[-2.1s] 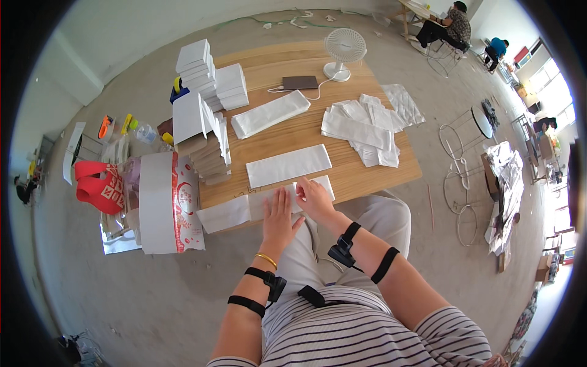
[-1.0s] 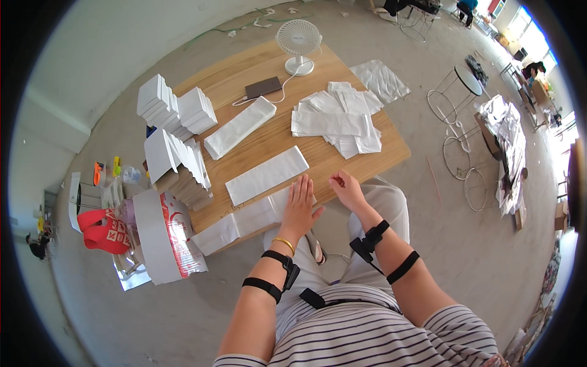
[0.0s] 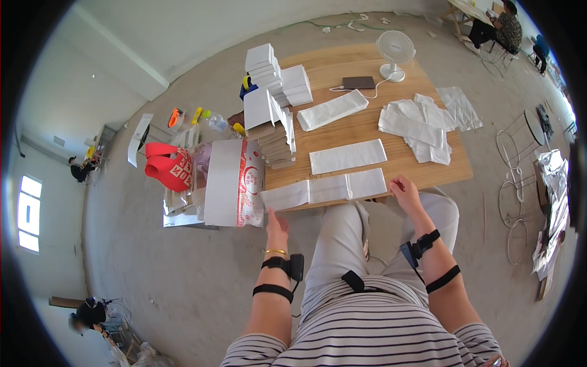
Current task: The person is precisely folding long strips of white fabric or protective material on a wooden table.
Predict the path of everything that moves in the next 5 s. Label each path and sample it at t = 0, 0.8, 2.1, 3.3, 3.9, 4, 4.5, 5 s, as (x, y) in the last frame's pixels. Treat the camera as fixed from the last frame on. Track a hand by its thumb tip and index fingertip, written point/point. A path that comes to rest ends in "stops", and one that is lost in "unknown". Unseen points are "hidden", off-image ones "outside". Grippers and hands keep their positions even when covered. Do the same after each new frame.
white fabric strip: (319, 190) (320, 188) (361, 184) (374, 181) (374, 181) (373, 181) (383, 179) (385, 179)
left hand: (269, 207)/(277, 212) (267, 203)/(260, 206) (358, 208)/(348, 182) (354, 213)/(347, 186) (350, 214)/(343, 184) (347, 213)/(336, 183) (382, 201)/(363, 174) (383, 199)/(368, 170)
right hand: (390, 183)/(391, 186) (389, 190)/(389, 192) (373, 178)/(371, 180) (354, 209)/(356, 182) (354, 210)/(355, 181) (353, 209)/(354, 181) (384, 191)/(391, 172) (393, 196)/(397, 183)

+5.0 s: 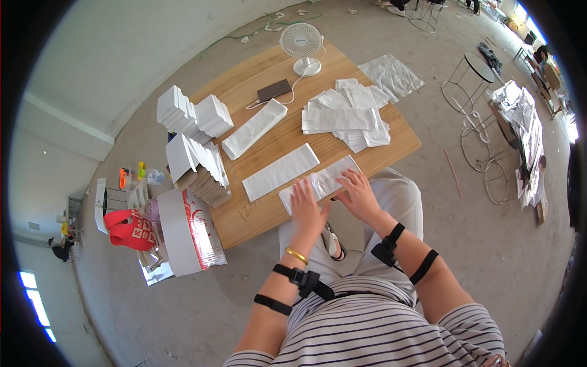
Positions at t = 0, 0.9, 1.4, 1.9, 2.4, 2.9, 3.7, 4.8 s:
white fabric strip: (281, 172) (281, 172) (281, 172) (281, 172) (281, 172) (283, 169) (284, 199) (281, 214)
left hand: (328, 202)/(303, 179) (293, 206)/(279, 189) (289, 187)/(284, 174) (294, 176)/(291, 174) (295, 172)/(295, 168) (288, 165)/(286, 164) (272, 210)/(268, 204) (284, 214)/(276, 220)
right hand: (337, 195)/(338, 180) (323, 193)/(326, 180) (331, 175)/(337, 184) (332, 184)/(334, 185) (334, 184)/(336, 185) (330, 183)/(332, 184) (288, 192)/(292, 194) (282, 218)/(286, 208)

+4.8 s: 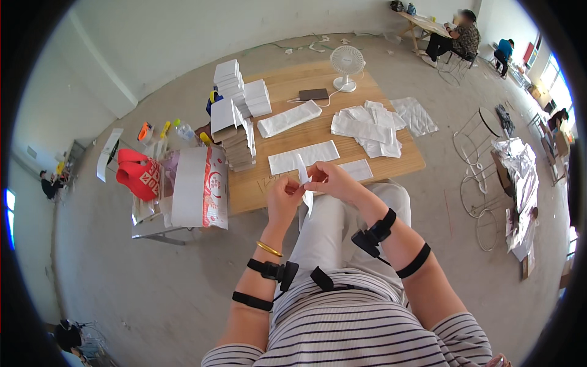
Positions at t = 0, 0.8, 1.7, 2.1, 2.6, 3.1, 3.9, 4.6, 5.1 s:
white fabric strip: (305, 182) (280, 179) (300, 187) (301, 186) (309, 183) (302, 184) (298, 184) (296, 187) (299, 190)
left hand: (305, 185)/(297, 188) (249, 154)/(244, 164) (269, 196)/(266, 195) (269, 196)/(267, 197) (330, 198)/(323, 186) (327, 199)/(318, 175) (320, 196)/(306, 173) (341, 200)/(343, 172) (259, 202)/(252, 203)
right hand: (306, 183)/(309, 178) (320, 169)/(319, 170) (334, 186)/(335, 193) (340, 185)/(345, 191) (372, 178)/(376, 178) (338, 174)/(341, 171) (333, 178)/(339, 177) (359, 183)/(361, 184) (350, 185)/(352, 185)

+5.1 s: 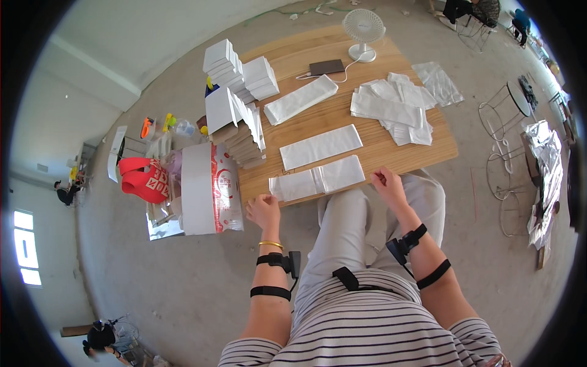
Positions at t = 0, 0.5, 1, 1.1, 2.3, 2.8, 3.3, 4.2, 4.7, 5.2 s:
white fabric strip: (316, 180) (328, 172) (342, 167) (345, 168) (350, 168) (348, 168) (356, 168) (362, 165) (355, 168) (354, 167)
left hand: (273, 197)/(266, 199) (341, 172)/(336, 166) (334, 196)/(319, 173) (334, 196)/(318, 173) (333, 206)/(328, 180) (327, 205)/(313, 178) (358, 196)/(342, 166) (340, 197)/(330, 169) (338, 199)/(334, 174) (337, 194)/(332, 170)
right hand: (373, 176)/(375, 176) (338, 169)/(338, 169) (368, 162)/(362, 163) (370, 162)/(364, 163) (331, 202)/(327, 171) (327, 202)/(325, 172) (373, 177)/(381, 153) (340, 192)/(342, 163) (345, 190)/(347, 163) (361, 189)/(363, 166)

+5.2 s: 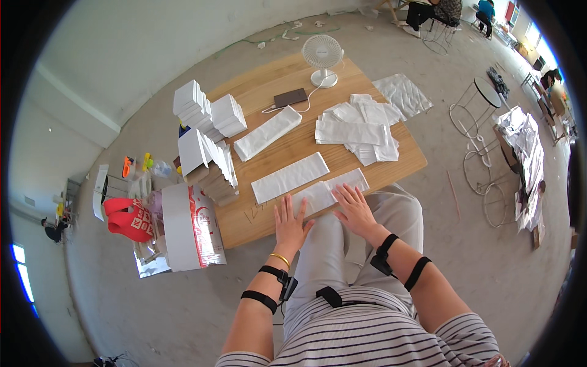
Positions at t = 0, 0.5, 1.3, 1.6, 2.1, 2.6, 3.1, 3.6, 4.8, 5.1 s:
white fabric strip: (290, 178) (291, 178) (292, 177) (294, 175) (297, 177) (304, 214) (301, 222) (228, 212) (211, 221) (217, 215)
white fabric strip: hidden hidden hidden hidden hidden hidden hidden (260, 193) (266, 172) (278, 179)
left hand: (313, 220)/(304, 198) (294, 190)/(295, 173) (290, 187)/(290, 184) (287, 184)/(287, 179) (278, 187)/(278, 179) (294, 221)/(280, 207) (293, 220)/(284, 212) (204, 217)/(204, 213) (199, 226)/(199, 225) (206, 224)/(203, 222)
right hand: (335, 212)/(334, 191) (348, 197)/(355, 203) (355, 198)/(355, 206) (349, 196)/(352, 203) (314, 173)/(304, 186) (291, 191)/(304, 197) (279, 201)/(293, 202) (264, 166)/(265, 171) (294, 152)/(300, 155) (311, 165)/(316, 164)

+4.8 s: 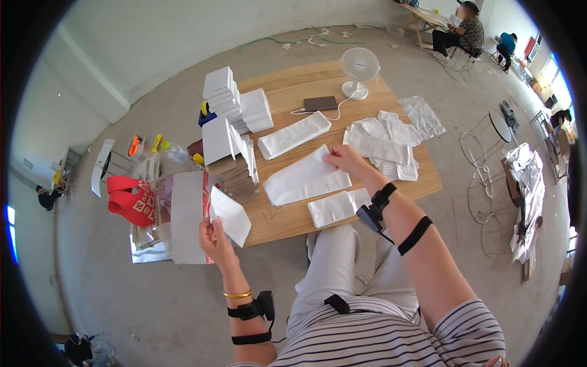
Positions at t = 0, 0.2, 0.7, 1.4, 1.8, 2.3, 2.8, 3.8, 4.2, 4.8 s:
white fabric strip: (230, 216) (238, 212) (248, 210) (266, 197) (293, 225) (270, 230) (293, 216) (299, 215) (309, 211) (310, 212)
left hand: (214, 220)/(213, 218) (222, 218)/(219, 216) (232, 212)/(230, 212) (259, 209)/(255, 207) (290, 219)/(283, 219) (236, 209)/(233, 211) (250, 231)/(252, 229) (311, 240)/(302, 221) (312, 242)/(304, 222) (329, 245)/(320, 222)
right hand: (321, 158)/(326, 161) (333, 173)/(337, 173) (317, 206)/(321, 200) (286, 200)/(285, 202) (297, 205)/(302, 206) (313, 202)/(315, 204) (335, 211)/(340, 209) (355, 204)/(360, 204) (382, 198)/(387, 198) (379, 194)/(382, 194)

